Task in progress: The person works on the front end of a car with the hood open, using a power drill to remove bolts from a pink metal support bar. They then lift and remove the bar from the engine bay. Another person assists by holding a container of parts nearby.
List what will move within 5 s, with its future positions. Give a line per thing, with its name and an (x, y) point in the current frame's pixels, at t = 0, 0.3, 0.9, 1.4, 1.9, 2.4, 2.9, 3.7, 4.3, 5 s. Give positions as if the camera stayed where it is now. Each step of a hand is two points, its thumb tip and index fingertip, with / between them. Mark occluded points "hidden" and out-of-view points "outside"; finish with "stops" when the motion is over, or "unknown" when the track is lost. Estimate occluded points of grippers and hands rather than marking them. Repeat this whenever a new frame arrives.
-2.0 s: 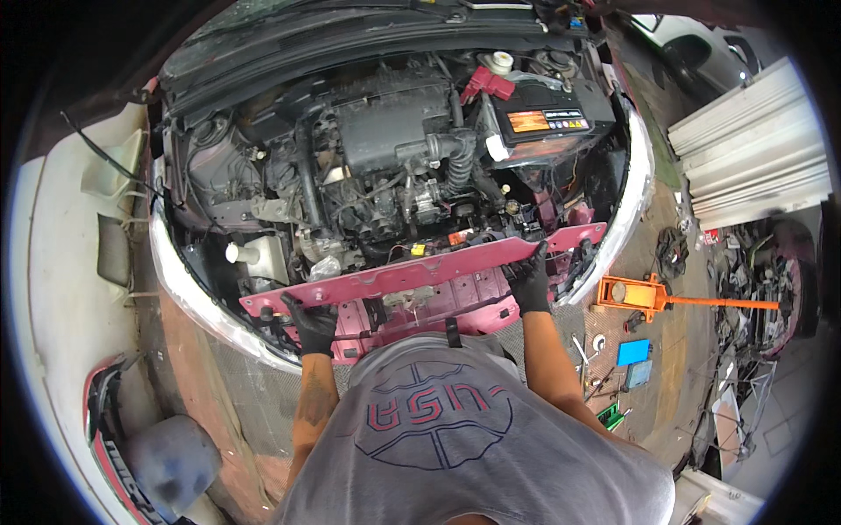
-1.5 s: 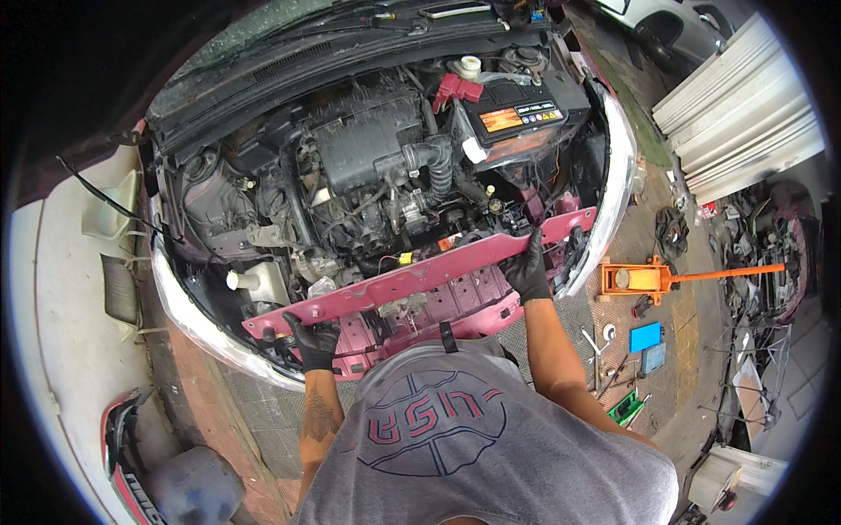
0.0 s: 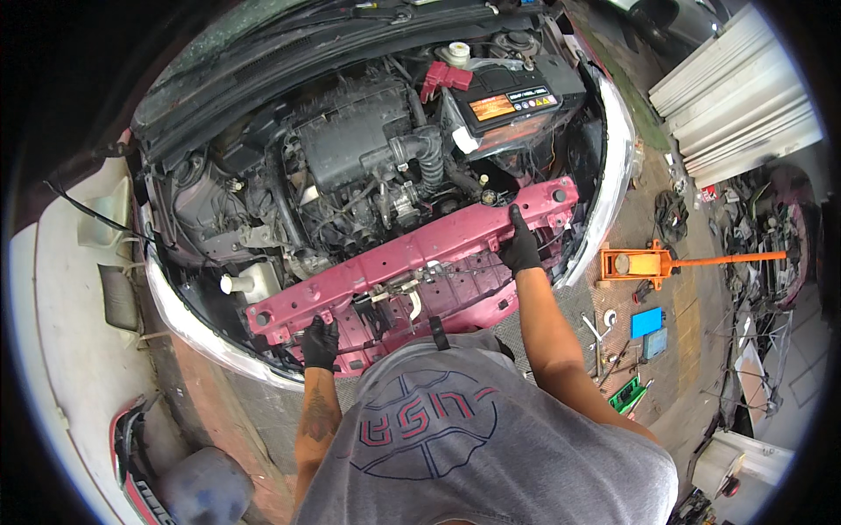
pink metal support bar: (415, 249) (417, 247) (397, 252) (405, 254) (409, 253) (406, 255) (411, 254) (415, 251) (411, 240) (413, 238)
left hand: (315, 315)/(321, 316) (327, 313)/(331, 315) (346, 308)/(345, 302) (341, 321)/(339, 313) (326, 312)/(329, 312) (410, 278)/(380, 244) (425, 273)/(397, 236) (420, 275)/(400, 233) (437, 228)/(438, 197) (446, 219)/(458, 188)
right hand: (516, 208)/(502, 211) (516, 207)/(505, 211) (529, 203)/(514, 210) (521, 205)/(509, 225) (494, 195)/(512, 189) (486, 190)/(501, 186) (487, 186)/(499, 186) (490, 190)/(502, 190) (454, 192)/(471, 174) (431, 285)/(444, 264)

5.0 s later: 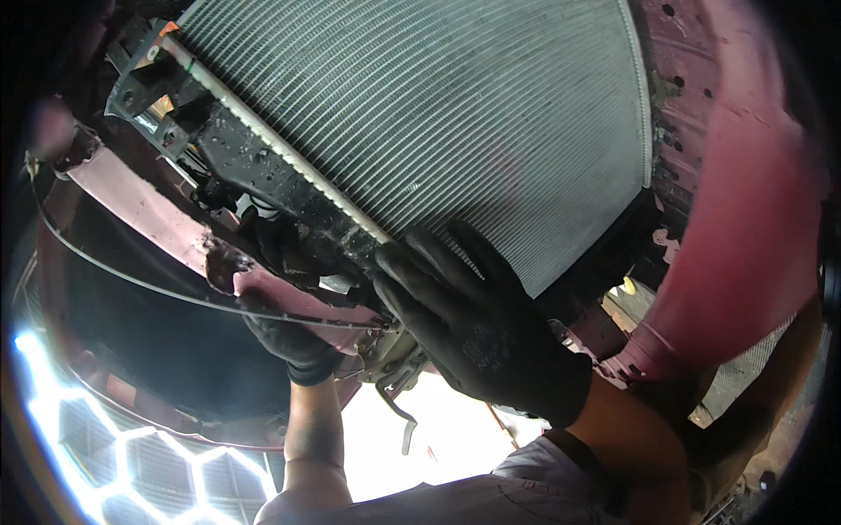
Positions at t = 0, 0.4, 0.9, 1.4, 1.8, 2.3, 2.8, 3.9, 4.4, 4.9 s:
pink metal support bar: (328, 319) (326, 316) (330, 329) (329, 318) (332, 314) (310, 319) (363, 279) (473, 214) (474, 199) (440, 209)
left hand: (267, 312)/(237, 272) (277, 313)/(266, 269) (264, 319)/(260, 286) (272, 308)/(284, 268) (298, 290)/(283, 253) (328, 264)/(289, 212) (324, 269)/(296, 203) (315, 254)/(289, 181) (300, 230)/(273, 170) (293, 231)/(269, 169)
right hand: (423, 335)/(393, 278) (438, 324)/(396, 276) (420, 306)/(397, 272) (421, 302)/(398, 265) (434, 312)/(407, 265) (507, 296)/(464, 237) (521, 291)/(500, 247) unknown

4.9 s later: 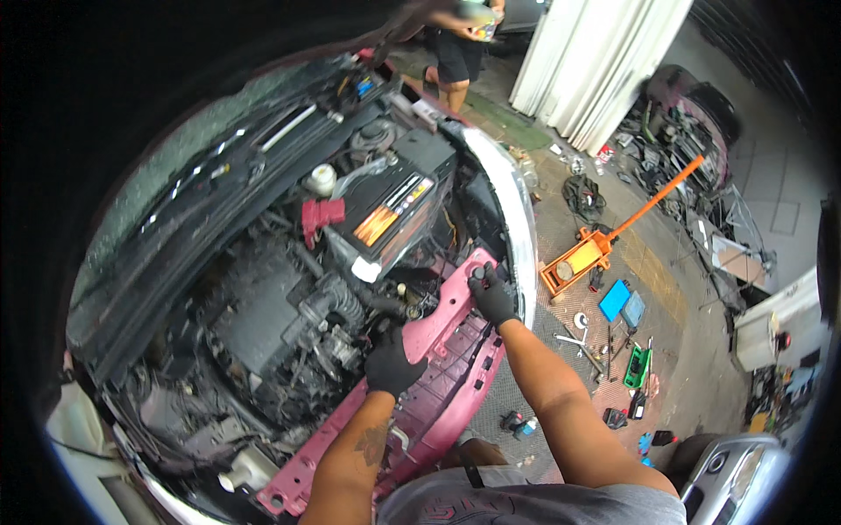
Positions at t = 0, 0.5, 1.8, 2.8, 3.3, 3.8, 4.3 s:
pink metal support bar: (384, 382) (379, 375) (379, 383) (341, 435) stops
left hand: (426, 360)/(398, 325) (420, 362)/(392, 331) (314, 433)/(275, 422) (329, 456)/(297, 446) outside (254, 514)/(240, 506) (253, 518)/(248, 514)
right hand: (471, 280)/(488, 263) (464, 283)/(482, 265) (521, 453)/(520, 448) (562, 483)/(560, 478) (514, 524)/(516, 520) (485, 512)/(483, 509) outside

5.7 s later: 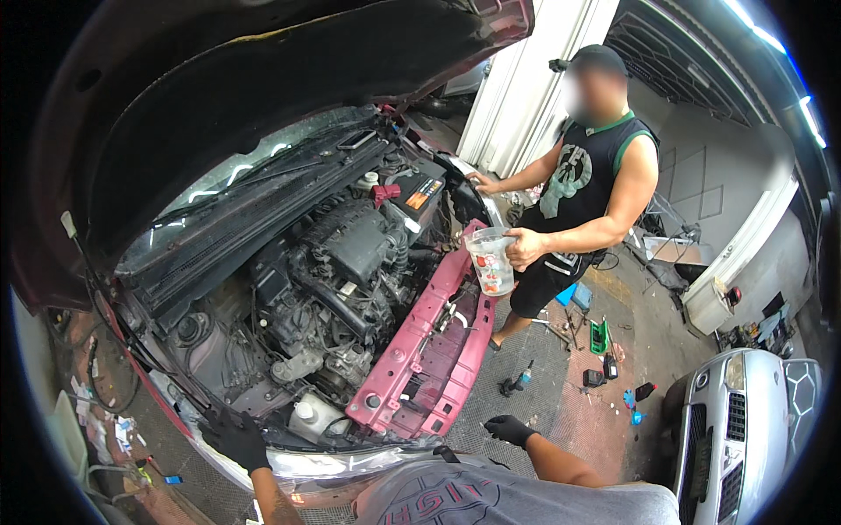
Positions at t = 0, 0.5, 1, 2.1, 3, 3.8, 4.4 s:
left hand: (236, 415)/(217, 412) (235, 416)/(223, 419) (228, 417)/(219, 423) (232, 428)/(225, 430) (236, 422)/(218, 420) (253, 416)/(246, 412) (253, 414)/(244, 411)
right hand: (485, 426)/(486, 428) (447, 374)/(447, 368) (406, 401)/(401, 373) (314, 181)/(318, 178) (376, 370)/(369, 380) (366, 428)/(365, 429) (379, 427)/(377, 426)

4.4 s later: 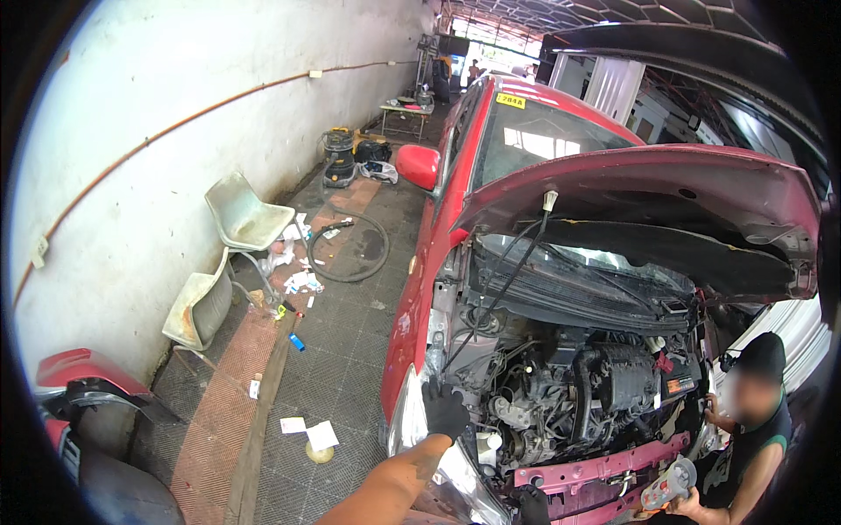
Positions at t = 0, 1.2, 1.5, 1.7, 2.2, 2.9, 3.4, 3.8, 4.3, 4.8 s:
left hand: (464, 407)/(458, 399) (463, 407)/(457, 399) (463, 408)/(457, 399) (462, 408)/(455, 399) (465, 407)/(457, 396) (467, 409)/(461, 395) (469, 419)/(464, 401) (467, 419)/(463, 401) (459, 417)/(454, 396) (514, 481)/(507, 469)
right hand: (514, 497)/(512, 495) (507, 500)/(504, 499) (507, 504)/(508, 498) (507, 504)/(508, 497) (501, 488)/(501, 487) (490, 486)/(490, 480) (475, 484)/(474, 479) (472, 487)/(473, 486) (467, 492)/(470, 489) (518, 522)/(518, 518)

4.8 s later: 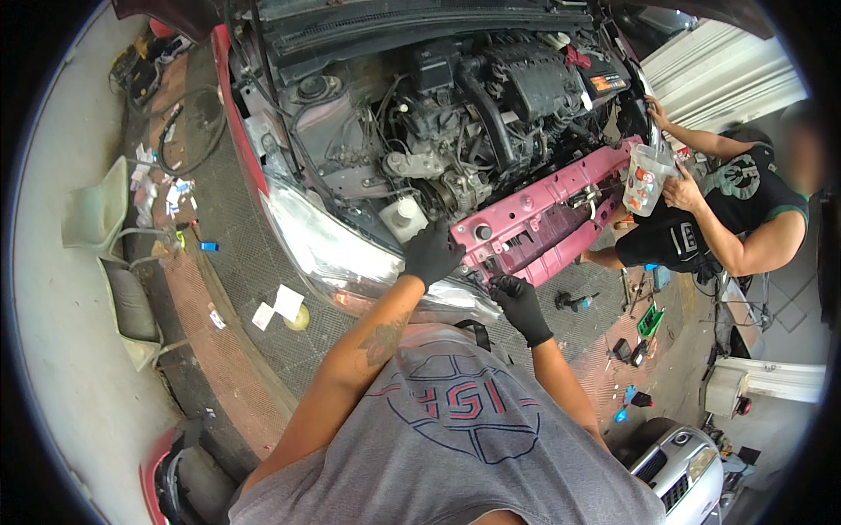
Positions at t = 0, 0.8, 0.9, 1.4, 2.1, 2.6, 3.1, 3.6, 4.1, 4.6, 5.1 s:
left hand: (461, 244)/(445, 231) (469, 252)/(446, 236) (468, 252)/(445, 235) (467, 255)/(450, 238) (467, 254)/(448, 234) (468, 255)/(449, 239) (469, 254)/(454, 240) (469, 254)/(451, 247) (466, 253)/(446, 232) (463, 257)/(441, 231) (467, 253)/(448, 233)
right hand: (492, 290)/(490, 284) (480, 232)/(481, 225) (479, 229)/(477, 223) (461, 227)/(469, 230) (466, 228)/(470, 225) (459, 231)/(468, 228) (458, 231)/(464, 223) (458, 223)/(468, 218) (457, 225)/(465, 220) (458, 233)/(466, 226) (457, 235)/(467, 224)

